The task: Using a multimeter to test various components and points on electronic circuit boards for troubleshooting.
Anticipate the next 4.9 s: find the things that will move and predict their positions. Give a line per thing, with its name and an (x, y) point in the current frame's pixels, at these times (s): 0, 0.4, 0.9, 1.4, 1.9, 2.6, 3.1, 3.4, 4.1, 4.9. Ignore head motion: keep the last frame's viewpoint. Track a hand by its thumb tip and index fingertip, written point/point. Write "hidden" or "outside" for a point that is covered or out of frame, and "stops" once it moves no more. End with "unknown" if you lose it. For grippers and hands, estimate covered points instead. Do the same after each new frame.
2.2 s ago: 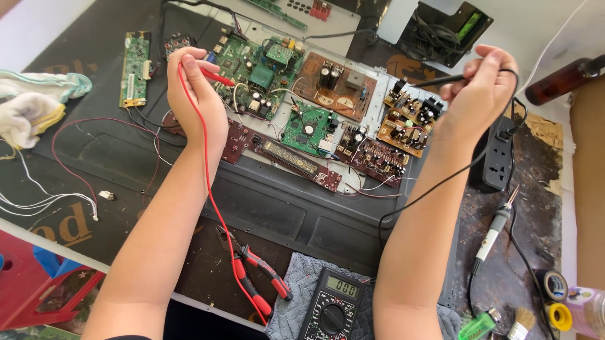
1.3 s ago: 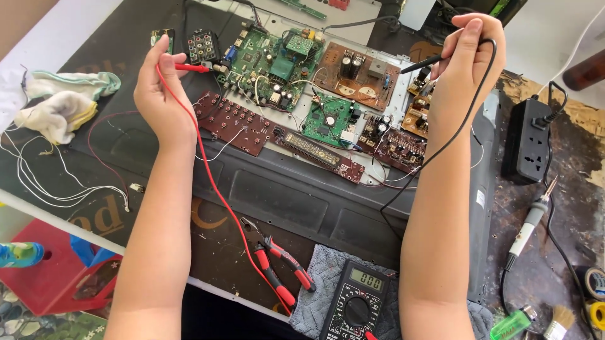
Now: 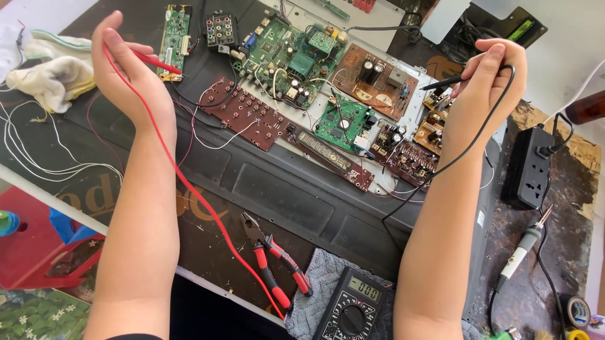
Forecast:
red multimeter probe: (154, 62) (140, 65) (130, 70) (139, 78) (131, 76) (132, 75) stops
black multimeter probe: (448, 81) (446, 84) (446, 85) (444, 86) (443, 85) (441, 87) stops
left hand: (104, 38)/(121, 17) (81, 45)/(103, 23) (67, 57)/(92, 33) (64, 56)/(101, 47) (57, 62)/(91, 44) (59, 59)/(94, 42) (60, 57)/(94, 43) (58, 57)/(93, 44) (63, 54)/(100, 46) (66, 52)/(103, 46)
right hand: (499, 48)/(474, 51) (499, 51)/(474, 52) (497, 52)/(473, 52) (496, 53)/(471, 54) (496, 52)/(471, 51) (490, 53)/(466, 53) (489, 52)/(465, 54) (487, 53)/(464, 54) (485, 54)/(462, 56) (481, 54)/(459, 55)

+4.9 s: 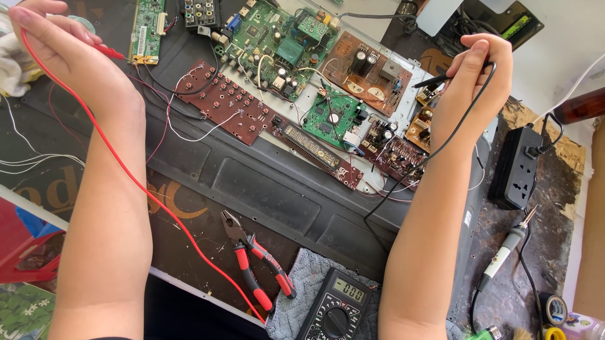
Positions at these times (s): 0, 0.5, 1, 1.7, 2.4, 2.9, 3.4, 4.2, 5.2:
red multimeter probe: (106, 51) (108, 53) (164, 49) (238, 45) (250, 55) (252, 56) (252, 56) (251, 54) (257, 57)
black multimeter probe: (437, 79) (439, 79) (439, 78) (376, 75) (348, 72) (325, 79) (324, 79) (320, 79) (325, 78)
left hand: (18, 20)/(66, 16) (23, 20)/(68, 17) (86, 12)/(104, 7) (234, 56)/(232, 52) (239, 57)/(240, 61) (239, 59)/(241, 61) (238, 58)/(242, 59) (233, 55)/(242, 55) (231, 59)/(243, 57)
right hand: (485, 43)/(461, 43) (487, 44)/(462, 43) (484, 42)/(461, 42) (415, 44)/(388, 43) (353, 81)/(354, 63) (332, 89)/(325, 81) (327, 87)/(326, 82) (326, 89)/(326, 83) (334, 89)/(328, 79)

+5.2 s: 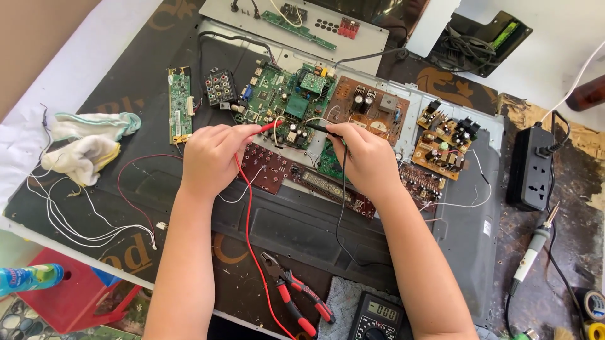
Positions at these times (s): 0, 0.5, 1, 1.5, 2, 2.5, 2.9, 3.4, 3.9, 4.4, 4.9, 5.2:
black multimeter probe: (326, 130) (325, 128) (312, 135) (311, 134) (324, 125) (330, 133) stops
right hand: (335, 138)/(329, 131) (336, 138)/(327, 131) (325, 143)/(315, 141) (322, 144)/(316, 142) (330, 137)/(327, 133) (340, 132)/(336, 135) (338, 134)/(334, 136) (337, 135)/(334, 138) (339, 133)/(336, 136) (345, 127)/(338, 131) (342, 126)/(338, 130) (336, 131)/(335, 134)

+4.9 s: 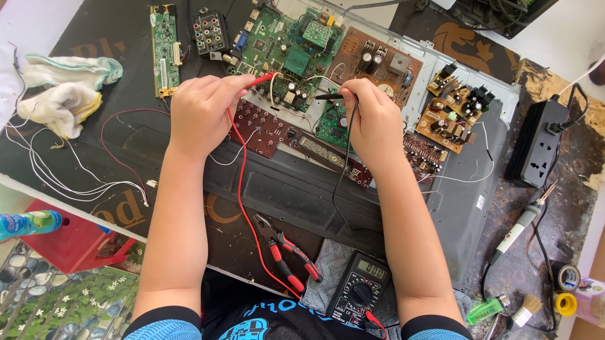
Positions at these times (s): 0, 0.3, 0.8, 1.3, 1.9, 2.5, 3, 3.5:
red multimeter probe: (259, 80) (261, 81) (261, 80) (260, 80) (261, 80) (261, 81) (261, 84) (255, 92)
black multimeter probe: (332, 96) (330, 98) (334, 94) (336, 92) (333, 95) (332, 94) (334, 102) (324, 130)
right hand: (346, 89)/(341, 94) (339, 94)/(337, 97) (350, 87)/(344, 90) (350, 88)/(344, 90) (342, 91)/(339, 95) (348, 90)/(341, 93) (347, 95)/(340, 97) (345, 158)/(331, 135)

